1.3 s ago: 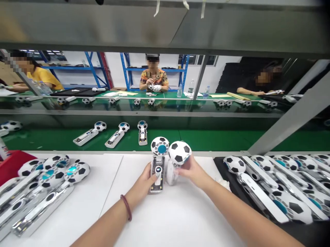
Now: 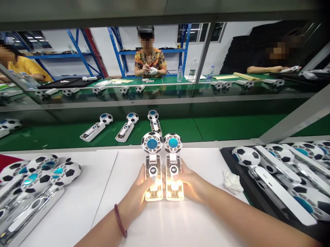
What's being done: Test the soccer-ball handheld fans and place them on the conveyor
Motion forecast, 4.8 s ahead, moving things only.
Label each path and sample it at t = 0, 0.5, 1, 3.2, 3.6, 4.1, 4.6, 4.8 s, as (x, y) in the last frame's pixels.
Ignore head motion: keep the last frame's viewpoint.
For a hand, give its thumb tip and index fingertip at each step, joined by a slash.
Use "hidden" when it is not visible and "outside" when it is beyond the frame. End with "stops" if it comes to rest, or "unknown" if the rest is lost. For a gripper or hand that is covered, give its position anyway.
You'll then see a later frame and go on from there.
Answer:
soccer-ball handheld fan: (153, 167) (154, 166) (154, 166) (151, 123) (174, 119) stops
soccer-ball handheld fan: (174, 167) (174, 167) (174, 167) (243, 110) (279, 112) stops
soccer-ball handheld fan: (127, 127) (127, 127) (127, 127) (127, 127) (172, 125) (174, 133) (152, 156) (151, 162)
soccer-ball handheld fan: (154, 121) (154, 121) (154, 121) (154, 121) (203, 118) (239, 113) (198, 161) (185, 162)
left hand: (159, 174)/(158, 163) (159, 174)/(158, 165) (159, 178)/(157, 164) (158, 120)/(154, 118) (176, 122)/(173, 122) (170, 116)/(175, 122) (157, 159)/(147, 145) (154, 166)/(150, 154)
right hand: (172, 179)/(167, 158) (172, 178)/(169, 159) (173, 183)/(169, 160) (231, 111)/(238, 99) (198, 118)/(200, 117) (217, 105)/(201, 115) (192, 160)/(187, 141) (181, 164)/(179, 159)

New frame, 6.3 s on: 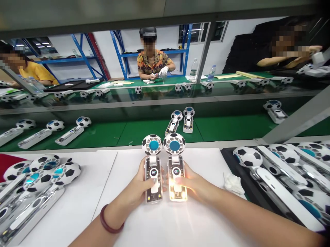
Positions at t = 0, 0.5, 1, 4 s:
soccer-ball handheld fan: (153, 169) (153, 169) (154, 169) (197, 111)
soccer-ball handheld fan: (176, 167) (176, 167) (175, 167) (194, 105)
soccer-ball handheld fan: (174, 122) (174, 122) (174, 122) (219, 110)
right hand: (174, 179)/(170, 163) (175, 184)/(171, 162) (174, 184)/(171, 162) (214, 109)/(216, 115)

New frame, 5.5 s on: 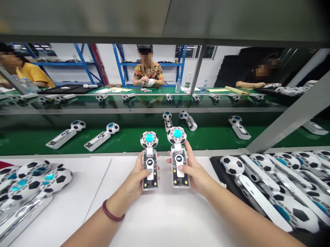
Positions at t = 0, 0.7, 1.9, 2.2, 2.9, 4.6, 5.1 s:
soccer-ball handheld fan: (178, 157) (188, 156) (176, 160) (175, 161) (174, 161) hidden (196, 121)
soccer-ball handheld fan: (150, 160) (144, 164) (150, 163) (150, 163) (150, 164) hidden (138, 125)
left hand: (154, 168)/(149, 152) (147, 163)/(139, 144) (154, 170)/(149, 156) (153, 170)/(148, 156) (154, 174)/(148, 157) unknown
right hand: (178, 163)/(183, 140) (184, 159)/(186, 143) (173, 168)/(173, 160) (171, 169)/(172, 159) (171, 173)/(172, 158) unknown

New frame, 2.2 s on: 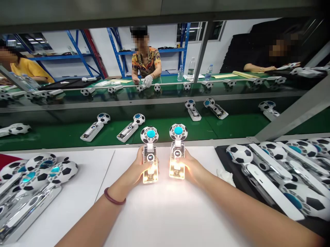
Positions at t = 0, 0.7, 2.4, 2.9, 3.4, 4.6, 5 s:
soccer-ball handheld fan: (178, 151) (177, 151) hidden (201, 107) (196, 107) stops
soccer-ball handheld fan: (150, 154) (150, 155) hidden (136, 115) (158, 109) stops
soccer-ball handheld fan: (131, 128) (131, 128) (131, 128) (131, 128) (168, 121) (167, 151) (167, 153)
soccer-ball handheld fan: (96, 128) (96, 128) (96, 128) (96, 128) (134, 124) (151, 159) (148, 161)

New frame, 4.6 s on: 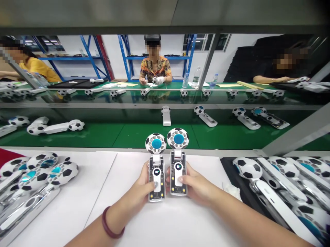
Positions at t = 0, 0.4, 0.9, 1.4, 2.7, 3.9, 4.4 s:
soccer-ball handheld fan: (178, 162) (180, 165) (196, 160) (179, 161) (173, 172) (174, 171) (193, 181)
soccer-ball handheld fan: (156, 167) (153, 170) (142, 163) (148, 167) (150, 170) (151, 169) (138, 190)
left hand: (161, 181)/(158, 162) (157, 173)/(154, 160) (146, 162)/(139, 146) (152, 176)/(152, 167) (155, 179)/(154, 166) (156, 184)/(154, 165) (147, 221)/(155, 184)
right hand: (177, 180)/(173, 162) (181, 170)/(176, 161) (192, 165)/(195, 142) (175, 171)/(176, 161) (170, 181)/(168, 169) (170, 186)/(168, 166) (191, 208)/(178, 176)

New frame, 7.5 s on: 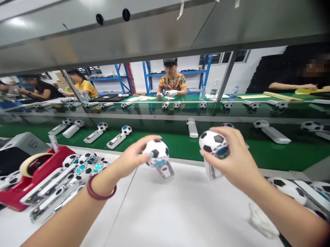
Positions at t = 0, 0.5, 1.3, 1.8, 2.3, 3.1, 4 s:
soccer-ball handheld fan: (160, 158) (176, 176) (183, 137) stops
soccer-ball handheld fan: (213, 152) (205, 171) (211, 174) (208, 177) (202, 181) (199, 184) (210, 187)
soccer-ball handheld fan: (119, 137) (119, 137) (136, 135) (157, 139) (177, 174) (181, 175) (177, 184)
left hand: (152, 149)/(157, 137) (173, 175)/(177, 174) (138, 132)/(136, 129) (159, 142)/(157, 142) (177, 186)/(171, 168) (181, 190)/(174, 170) (173, 180)/(177, 171)
right hand: (202, 150)/(208, 132) (202, 183)/(203, 176) (209, 179)/(205, 174) (208, 186)/(203, 174) (202, 193)/(198, 175) (198, 195)/(194, 177) (215, 176)/(202, 170)

